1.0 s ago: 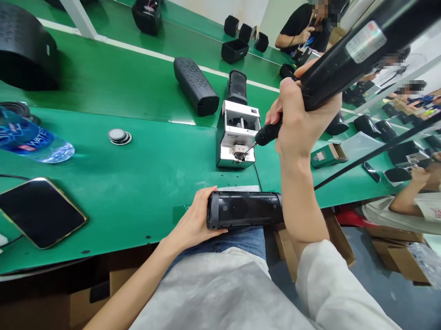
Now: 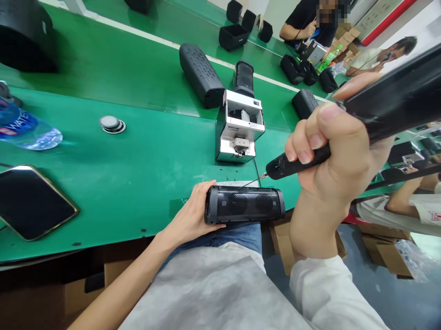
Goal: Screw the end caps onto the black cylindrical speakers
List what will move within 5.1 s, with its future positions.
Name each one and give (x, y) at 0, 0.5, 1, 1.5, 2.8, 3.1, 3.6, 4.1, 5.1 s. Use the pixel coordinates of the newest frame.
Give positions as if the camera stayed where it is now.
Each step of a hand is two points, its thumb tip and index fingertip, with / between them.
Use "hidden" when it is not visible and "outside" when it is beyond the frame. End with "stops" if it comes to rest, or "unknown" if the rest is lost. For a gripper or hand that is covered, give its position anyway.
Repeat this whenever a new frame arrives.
black electric screwdriver: (369, 115) (313, 150) (317, 143) (345, 70) (395, 140) (394, 129) (345, 156) (341, 163) (332, 59)
right hand: (314, 108)/(342, 98) (264, 153)/(286, 149) (270, 149)/(289, 143) (315, 35)/(318, 64) (354, 127)/(382, 124) (368, 114)/(396, 108) (304, 154)/(329, 149) (297, 161)/(319, 158) (311, 46)/(298, 65)

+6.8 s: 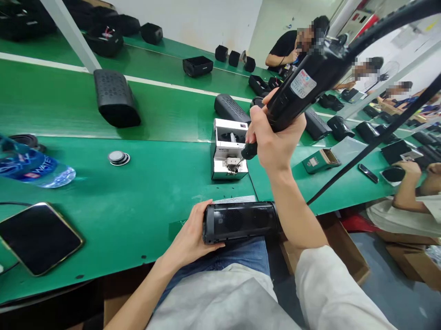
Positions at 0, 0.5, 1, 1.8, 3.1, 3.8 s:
black electric screwdriver: (289, 101) (324, 117) (384, 156) (328, 173) (300, 170) (335, 144)
right hand: (250, 103)/(260, 105) (284, 110)/(295, 115) (346, 146)/(373, 142) (303, 168)/(321, 171) (272, 174)/(289, 165) (304, 141)/(320, 120)

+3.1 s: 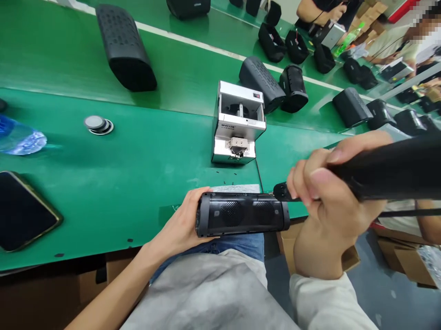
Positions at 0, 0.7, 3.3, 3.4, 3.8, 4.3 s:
black electric screwdriver: (362, 174) hidden hidden hidden (417, 9) hidden

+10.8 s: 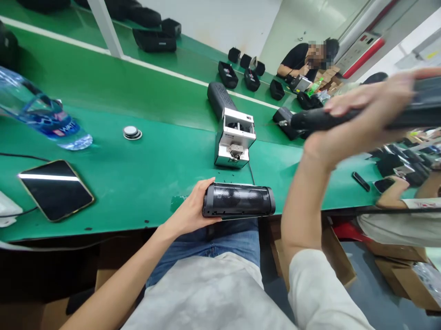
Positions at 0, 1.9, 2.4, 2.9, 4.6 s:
black electric screwdriver: (393, 106) hidden hidden hidden (366, 92)

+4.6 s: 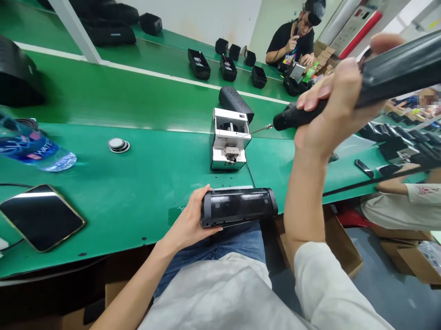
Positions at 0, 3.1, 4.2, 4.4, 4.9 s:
black electric screwdriver: (372, 82) hidden (273, 75) (287, 85) (331, 106)

